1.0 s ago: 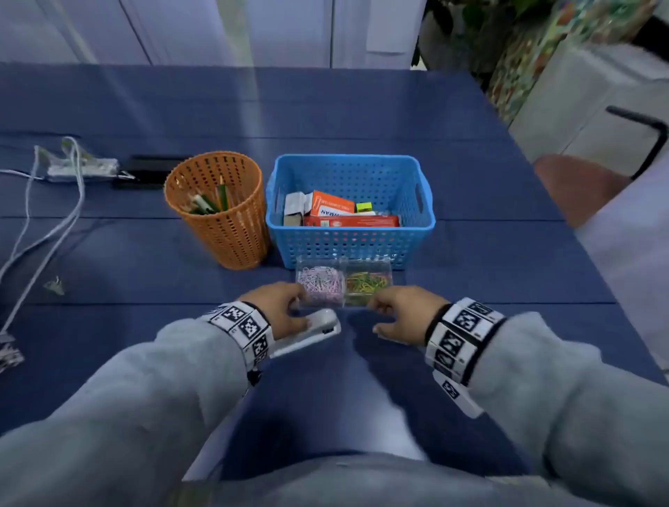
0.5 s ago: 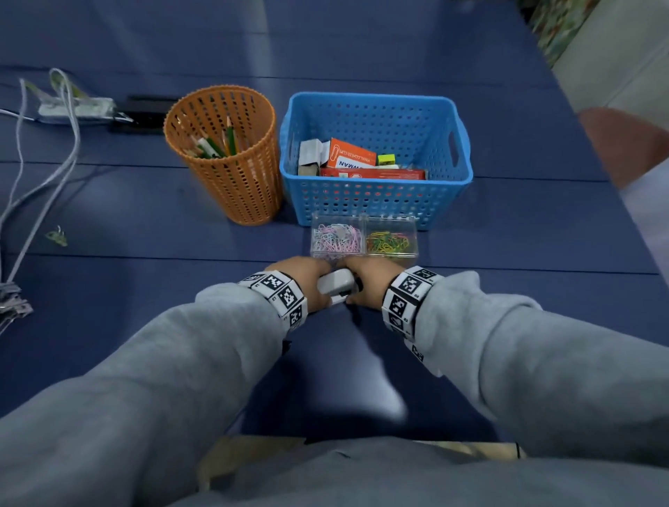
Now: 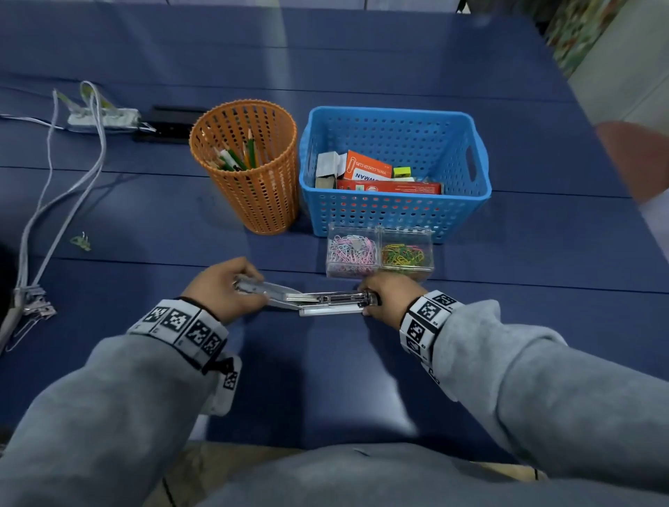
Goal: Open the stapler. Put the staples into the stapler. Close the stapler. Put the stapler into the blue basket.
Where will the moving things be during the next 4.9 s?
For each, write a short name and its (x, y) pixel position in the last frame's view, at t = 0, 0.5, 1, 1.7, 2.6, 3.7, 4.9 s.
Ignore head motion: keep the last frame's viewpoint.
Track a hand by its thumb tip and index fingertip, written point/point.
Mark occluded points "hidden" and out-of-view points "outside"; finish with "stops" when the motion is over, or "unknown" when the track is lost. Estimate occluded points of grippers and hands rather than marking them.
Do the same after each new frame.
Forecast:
white stapler: (319, 302) (327, 304) (337, 303) (357, 312) (355, 316) (380, 307) (399, 311)
strip of metal staples: hidden hidden (426, 314) (407, 301) hidden hidden hidden
left hand: (266, 301)/(262, 289) (301, 316)/(308, 287) (309, 312)/(318, 295) (330, 319)/(339, 303) (339, 324)/(348, 305) (383, 315)/(383, 288) (383, 328)/(388, 292)
right hand: (362, 311)/(356, 285) (369, 309)/(363, 283) (422, 322)/(426, 305) (397, 310)/(396, 300) (379, 319)/(383, 304) (393, 323)/(404, 312) (394, 308)/(404, 308)

